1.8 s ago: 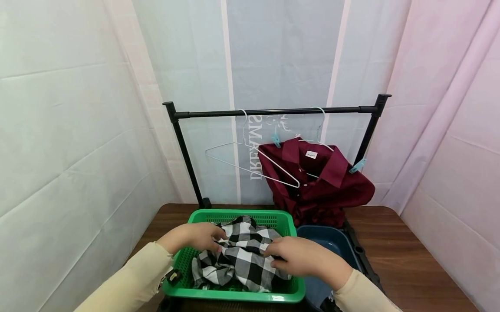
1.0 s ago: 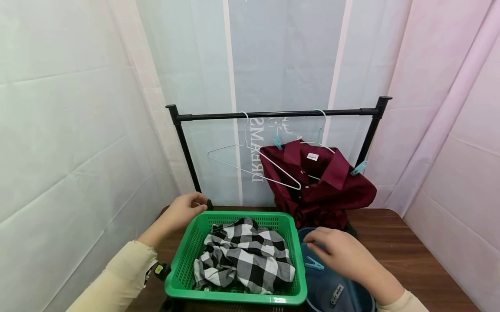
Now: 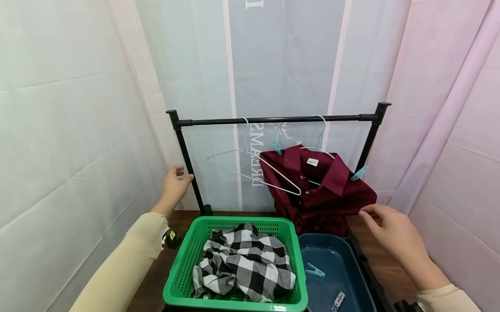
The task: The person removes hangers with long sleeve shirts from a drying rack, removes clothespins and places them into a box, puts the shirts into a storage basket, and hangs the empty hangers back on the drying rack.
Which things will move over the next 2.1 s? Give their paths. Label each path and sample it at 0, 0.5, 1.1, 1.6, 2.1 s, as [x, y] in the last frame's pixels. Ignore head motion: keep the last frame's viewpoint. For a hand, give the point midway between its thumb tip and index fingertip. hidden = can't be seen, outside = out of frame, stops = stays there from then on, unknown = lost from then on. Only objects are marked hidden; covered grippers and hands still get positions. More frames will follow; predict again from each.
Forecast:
left hand: [189, 170] [190, 158] [191, 160] stops
right hand: [366, 215] [379, 200] [369, 186] [359, 185] [362, 178]

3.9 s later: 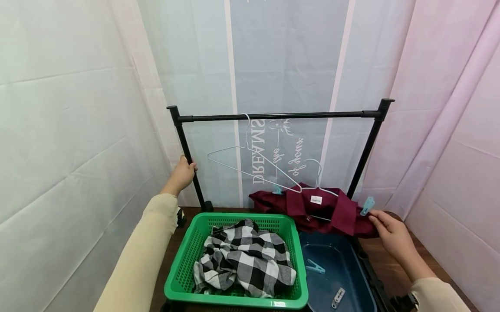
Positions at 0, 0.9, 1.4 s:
maroon long sleeve shirt: hidden [309, 223] [300, 208]
light blue wire hanger: hidden [295, 199] [296, 170]
light blue clothespin: hidden [354, 202] [357, 176]
light blue clothespin: hidden [264, 211] [258, 179]

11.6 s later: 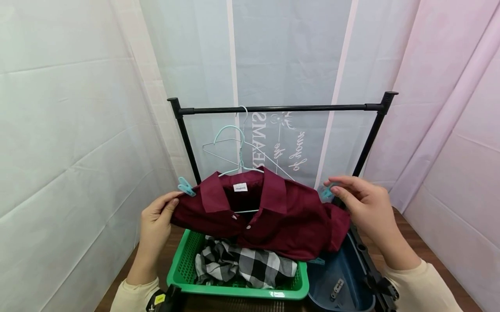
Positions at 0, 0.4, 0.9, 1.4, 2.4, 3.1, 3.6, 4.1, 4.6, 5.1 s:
maroon long sleeve shirt: [252, 222] [252, 222] [252, 222] [252, 222] [252, 221] [231, 227] [241, 232] [232, 225] stops
light blue clothespin: [327, 193] [344, 213] [341, 227] [321, 275] stops
right hand: [336, 188] [351, 210] [345, 226] [344, 228] [297, 218] [218, 206] [178, 187] [175, 178] [178, 188] [179, 190]

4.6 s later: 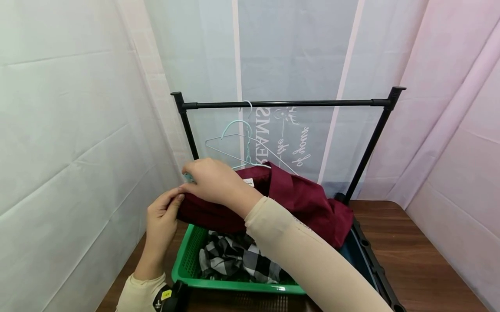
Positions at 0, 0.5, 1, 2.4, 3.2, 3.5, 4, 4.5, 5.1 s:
maroon long sleeve shirt: [234, 221] [235, 222] [235, 222] [254, 231] [257, 218] stops
light blue clothespin: [188, 178] [190, 179] hidden [216, 181] [284, 194] [308, 201] [336, 217] [347, 227] [339, 277]
right hand: [183, 183] [184, 184] [181, 181] [209, 189] [282, 199] [308, 204] [338, 220] [348, 229] [354, 232]

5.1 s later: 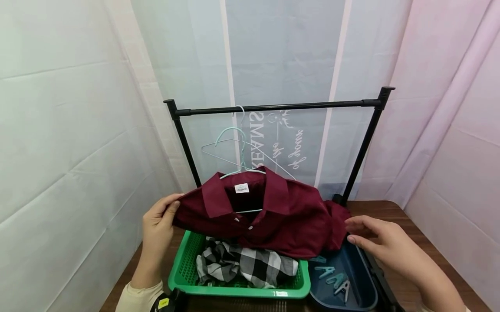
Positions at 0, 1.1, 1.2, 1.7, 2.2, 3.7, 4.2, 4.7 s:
maroon long sleeve shirt: [253, 223] [262, 238] [262, 239] [267, 237] [270, 237] [281, 236] [285, 237] [285, 238]
light blue wire hanger: [243, 169] [264, 193] [264, 192] [272, 185] [273, 185] [279, 182] [275, 186] [271, 189]
left hand: [181, 200] [193, 208] [194, 208] [187, 214] [193, 212] [227, 200] [241, 199] [250, 198]
right hand: [351, 233] [333, 230] [335, 229] [342, 222] [345, 221] [351, 216] [347, 218] [344, 218]

